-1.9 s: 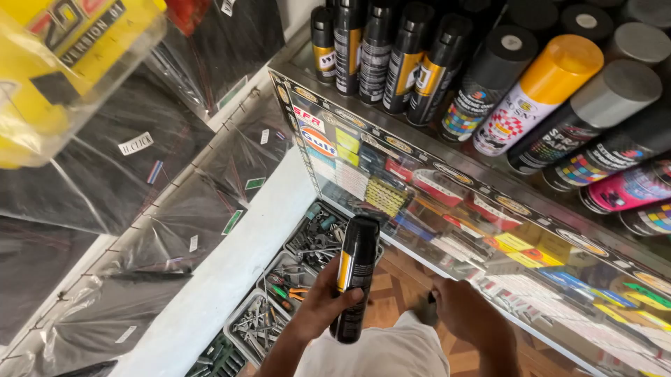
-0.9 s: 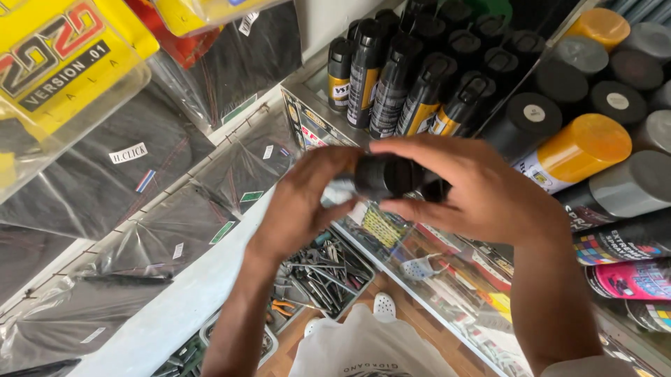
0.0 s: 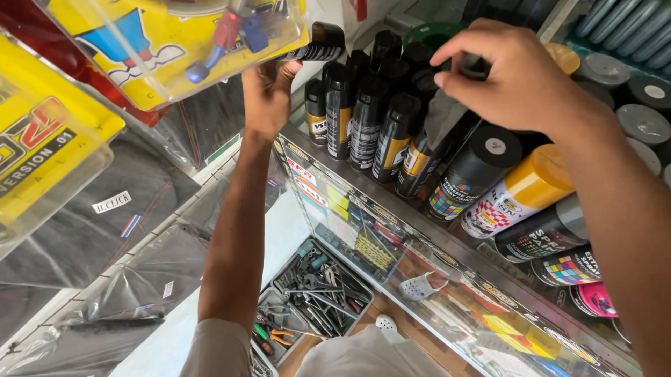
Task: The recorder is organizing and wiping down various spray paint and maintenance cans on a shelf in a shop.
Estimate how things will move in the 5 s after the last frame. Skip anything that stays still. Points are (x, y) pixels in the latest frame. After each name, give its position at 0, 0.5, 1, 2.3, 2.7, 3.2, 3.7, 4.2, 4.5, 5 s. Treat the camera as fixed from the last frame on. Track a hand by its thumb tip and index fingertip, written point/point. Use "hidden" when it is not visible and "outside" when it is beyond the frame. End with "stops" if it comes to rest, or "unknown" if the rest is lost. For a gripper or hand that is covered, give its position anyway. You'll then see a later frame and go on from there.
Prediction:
black and yellow aerosol can: (306, 46) (322, 41) (331, 27) (363, 36) (368, 41) (362, 54) (364, 55) (363, 60) stops
black and yellow aerosol can: (386, 48) (386, 48) (386, 48) (386, 48) (386, 48) (386, 48) (386, 48) (386, 48) (386, 48) (387, 33)
dark grey wiping cloth: (449, 105) (451, 75) (443, 76) (414, 69) (415, 71) (420, 74) stops
left hand: (302, 64)/(294, 38) (319, 52)/(323, 40) (329, 43)/(333, 55) (355, 44)/(357, 34) (352, 55)/(350, 35) (321, 62)/(321, 53) (347, 106)/(324, 73) (344, 104)/(322, 71) (340, 103)/(316, 70) (327, 114)/(318, 83)
right hand: (445, 79)/(437, 65) (433, 40)/(424, 24) (414, 33)/(408, 11) (374, 46)/(369, 6) (378, 51)/(383, 23) (376, 65)/(363, 46) (375, 67)/(360, 42) (396, 28)/(397, 19) (388, 46)/(382, 19) (388, 43)/(379, 22)

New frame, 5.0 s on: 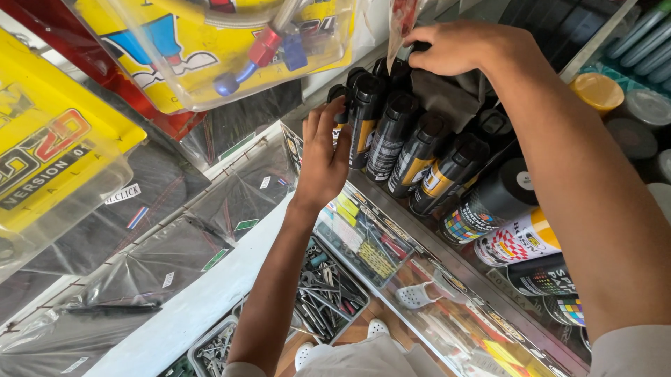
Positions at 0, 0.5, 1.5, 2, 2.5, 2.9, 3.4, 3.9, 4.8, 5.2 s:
black and yellow aerosol can: (418, 50) (421, 52) (459, 48) (510, 83) outside outside outside outside outside outside
dark grey wiping cloth: (449, 96) (450, 100) (462, 114) (498, 150) outside outside outside outside outside outside
left hand: (348, 131)/(344, 98) (332, 153)/(335, 114) (337, 180)/(332, 148) (297, 247)/(267, 255) (364, 353)/(387, 300) outside outside outside outside outside
right hand: (420, 63)/(413, 39) (422, 65)/(422, 44) (476, 74)/(459, 35) (523, 123)/(515, 93) outside/(620, 370) outside outside outside outside outside

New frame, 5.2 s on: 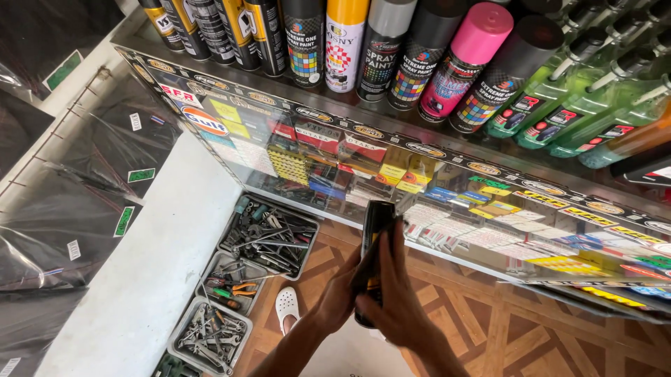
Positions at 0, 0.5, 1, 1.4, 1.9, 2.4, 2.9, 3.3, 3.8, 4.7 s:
black and yellow aerosol can: (374, 262) (380, 257) (381, 248) (361, 242) (357, 245) (355, 243) (358, 240) (377, 251) (380, 255) (373, 256)
dark grey wiping cloth: (372, 262) (387, 248) (390, 249) (362, 279) (359, 283) (364, 288) (367, 281) (385, 253) (394, 240) (378, 282)
left hand: (369, 261)/(382, 242) (369, 259)/(381, 236) (372, 252)/(382, 230) (361, 249)/(375, 235) (352, 251)/(362, 235) (354, 248)/(361, 228) (345, 241)/(352, 218) (360, 253)/(374, 237) (364, 252)/(379, 235) (371, 251)/(372, 237)
right hand: (361, 299)/(382, 235) (372, 292)/(398, 221) (372, 286)/(400, 216) (361, 330)/(373, 262) (347, 347)/(361, 282) (354, 344)/(361, 277) (348, 331)/(359, 258) (374, 302)/(392, 215) (377, 283)/(385, 226) (359, 315)/(372, 254)

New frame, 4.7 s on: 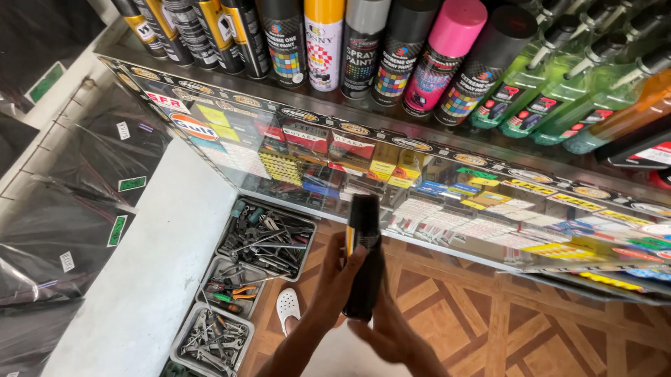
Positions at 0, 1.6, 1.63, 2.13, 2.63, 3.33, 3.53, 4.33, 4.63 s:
black and yellow aerosol can: (363, 257) (348, 238) (347, 237) (332, 232) (331, 239) (366, 298) (357, 290) (365, 257) (379, 267)
dark grey wiping cloth: (368, 283) (381, 302) (385, 298) (377, 285) (394, 285) (373, 241) (394, 245) (396, 245) (406, 271)
left hand: (360, 252)/(362, 237) (364, 243)/(355, 220) (361, 241)/(352, 220) (339, 226)/(336, 215) (348, 241)/(337, 220) (370, 293)/(378, 271) (368, 295)/(358, 272) (368, 283)/(347, 244) (384, 296)/(371, 242)
right hand: (350, 317)/(361, 255) (389, 333)/(365, 267) (401, 327)/(369, 268) (357, 327)/(368, 277) (419, 312)/(381, 272) (371, 271)/(374, 241) (368, 283)/(365, 258) (376, 274)/(384, 240) (390, 291)/(383, 254)

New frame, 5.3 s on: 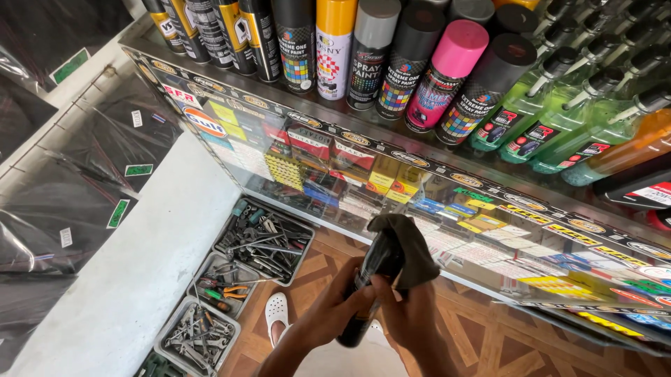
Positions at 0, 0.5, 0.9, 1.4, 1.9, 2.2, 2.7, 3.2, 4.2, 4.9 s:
black and yellow aerosol can: (370, 288) (347, 288) (377, 307) (365, 314) (331, 290) (308, 253) (207, 209) (175, 163) outside outside
dark grey wiping cloth: (411, 249) (371, 329) (403, 342) (382, 351) (394, 306) (342, 192) (242, 219) (278, 224) hidden outside
left hand: (371, 290)/(378, 267) (369, 303)/(348, 258) (399, 326)/(381, 286) (389, 326)/(366, 282) (351, 307)/(333, 252) (315, 280)/(300, 242) (222, 228)/(205, 199) (195, 179)/(178, 144) outside outside
right hand: (380, 282)/(387, 252) (357, 348)/(355, 308) (398, 347)/(389, 322) (391, 366)/(370, 331) (404, 304)/(405, 309) (341, 244)/(335, 224) (245, 255)/(242, 226) (303, 224)/(299, 222) unknown

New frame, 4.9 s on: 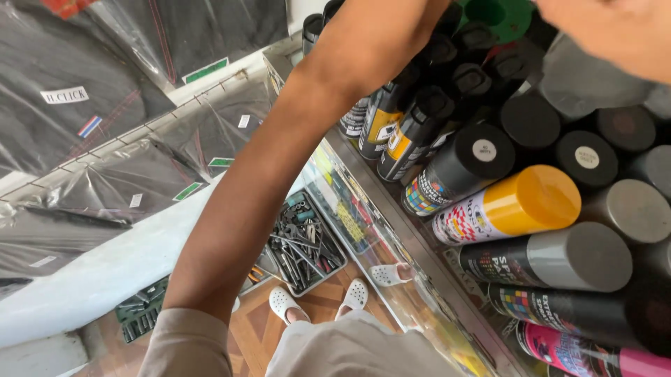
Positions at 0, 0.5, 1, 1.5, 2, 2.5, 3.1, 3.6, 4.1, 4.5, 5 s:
black and yellow aerosol can: (354, 117) (354, 117) (354, 117) (354, 117) (354, 117) (354, 117) (354, 117) (354, 117) (328, 101) (316, 129) (311, 286)
dark grey wiping cloth: (592, 82) (515, 40) (513, 35) (505, 22) (480, 21) (482, 18) hidden hidden hidden (382, 96) (338, 325)
left hand: (438, 15)/(452, 1) (352, 24)/outside (333, 14)/outside (341, 8)/outside (341, 11)/outside (342, 7)/outside (348, 169)/(320, 140) outside/(240, 338) unknown
right hand: (537, 13)/(536, 27) outside outside outside outside (422, 0)/outside (385, 34)/(419, 5) (347, 70)/(375, 46) (322, 84)/(346, 54) (285, 142)/(321, 100) (330, 334)/(372, 289)

